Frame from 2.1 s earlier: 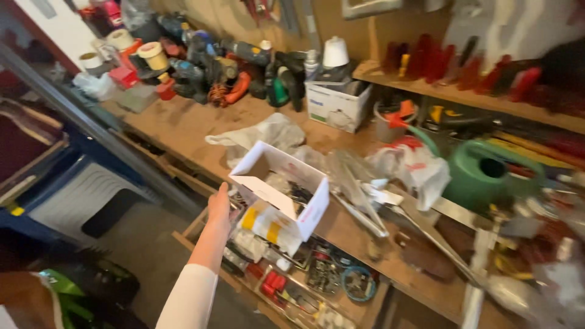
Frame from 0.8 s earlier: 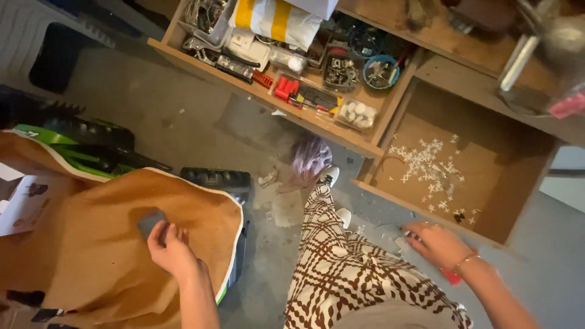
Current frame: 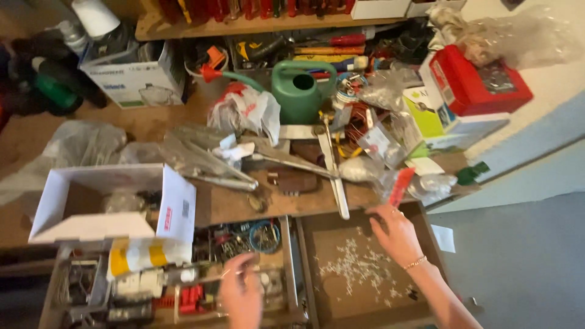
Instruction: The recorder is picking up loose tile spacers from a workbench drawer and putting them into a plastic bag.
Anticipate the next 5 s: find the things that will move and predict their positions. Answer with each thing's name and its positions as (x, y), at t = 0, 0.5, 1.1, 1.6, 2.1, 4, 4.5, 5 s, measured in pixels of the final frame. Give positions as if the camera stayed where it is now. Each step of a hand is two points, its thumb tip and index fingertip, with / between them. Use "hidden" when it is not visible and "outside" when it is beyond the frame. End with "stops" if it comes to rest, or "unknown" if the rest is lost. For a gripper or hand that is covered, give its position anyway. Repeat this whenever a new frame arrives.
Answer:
white plastic bag with red print: (247, 111) (247, 111) (254, 101) (234, 110) (184, 76) (200, 81) stops
translucent greyish plastic bag: (69, 151) (69, 151) (69, 151) (69, 151) (69, 151) (121, 153) (98, 172) (95, 132)
left hand: (250, 271)/(251, 257) (235, 127)/(240, 119) (263, 122)/(280, 115) (199, 120)/(202, 118) (172, 82)/(158, 60) (117, 157)/(112, 163) (117, 154)/(103, 147) (171, 192)/(154, 188)
right hand: (372, 224)/(370, 215) (364, 201)/(362, 195) (328, 206)/(323, 200) (353, 200)/(348, 195) (365, 221)/(360, 216) unknown

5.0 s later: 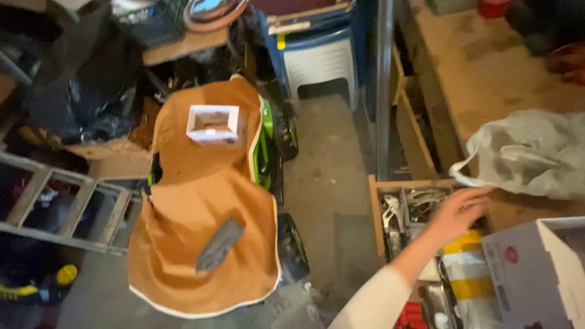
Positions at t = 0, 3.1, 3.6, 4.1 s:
right hand: (553, 316)/(547, 298) outside outside outside

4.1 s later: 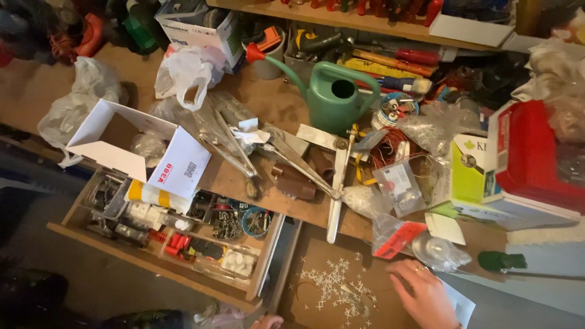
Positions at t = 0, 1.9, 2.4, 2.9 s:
white cardboard box with red V380 lettering: (140, 151) (151, 153) (161, 162) (161, 148)
left hand: (268, 328)/(273, 316) (188, 181)/(170, 169) (173, 199)/(169, 195) (168, 188)/(163, 183)

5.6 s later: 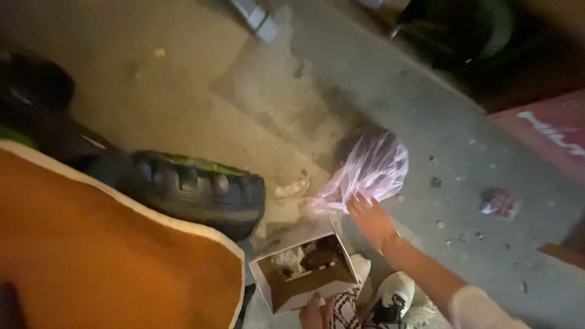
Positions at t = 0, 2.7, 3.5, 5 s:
white cardboard box with red V380 lettering: (303, 270) outside stops
pink plastic bag with dark contents: (370, 169) outside outside outside
left hand: (311, 309)/(320, 316) outside unknown
right hand: (362, 220)/(349, 201) outside outside outside

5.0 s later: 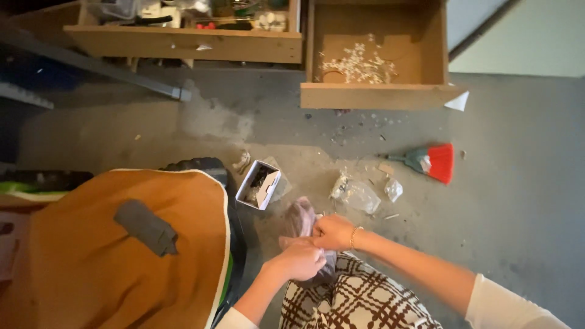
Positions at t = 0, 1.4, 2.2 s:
white cardboard box with red V380 lettering: (259, 185) (266, 171) (266, 191)
pink plastic bag with dark contents: (306, 238) (269, 178) (254, 180)
left hand: (324, 259)/(314, 263) (273, 206)/(268, 207) (266, 212)/(270, 212)
right hand: (315, 240)/(324, 240) (270, 178)/(267, 172) (258, 185)/(258, 179)

